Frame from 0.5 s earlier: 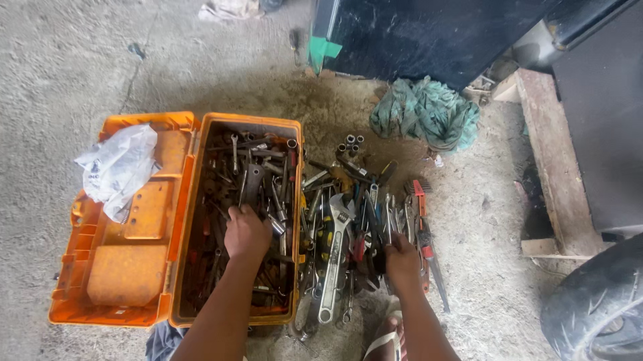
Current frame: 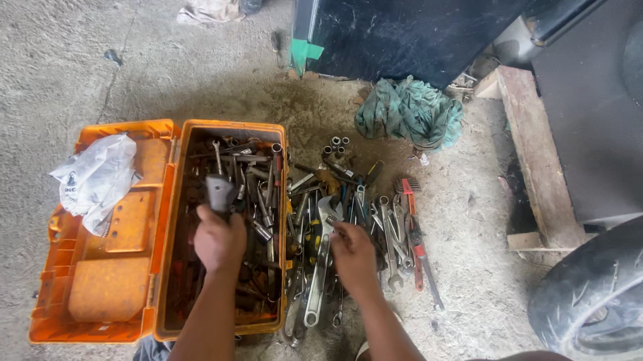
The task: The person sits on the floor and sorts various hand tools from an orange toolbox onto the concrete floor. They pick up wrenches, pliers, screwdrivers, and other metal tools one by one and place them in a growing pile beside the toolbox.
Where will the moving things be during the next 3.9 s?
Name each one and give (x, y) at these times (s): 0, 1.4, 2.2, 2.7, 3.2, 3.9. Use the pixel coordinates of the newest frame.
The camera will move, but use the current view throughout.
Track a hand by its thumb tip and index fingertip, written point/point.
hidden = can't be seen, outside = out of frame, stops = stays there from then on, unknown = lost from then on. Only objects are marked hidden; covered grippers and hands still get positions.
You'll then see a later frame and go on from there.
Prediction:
long dark flat tool with purple handle: (220, 199) (415, 221) (418, 236) stops
flat metal file: hidden (253, 234) (237, 183) (429, 222) (417, 232) (417, 232)
left hand: (230, 219)/(215, 215) (236, 260)/(230, 249) (261, 197)/(274, 196) (247, 231)/(243, 232) (239, 238)/(225, 250) (238, 244)/(224, 252)
right hand: (333, 236)/(334, 226) (416, 256)/(420, 246) (313, 245)/(306, 226) (425, 258)/(430, 252) (383, 260)/(392, 245) (301, 263)/(303, 248)

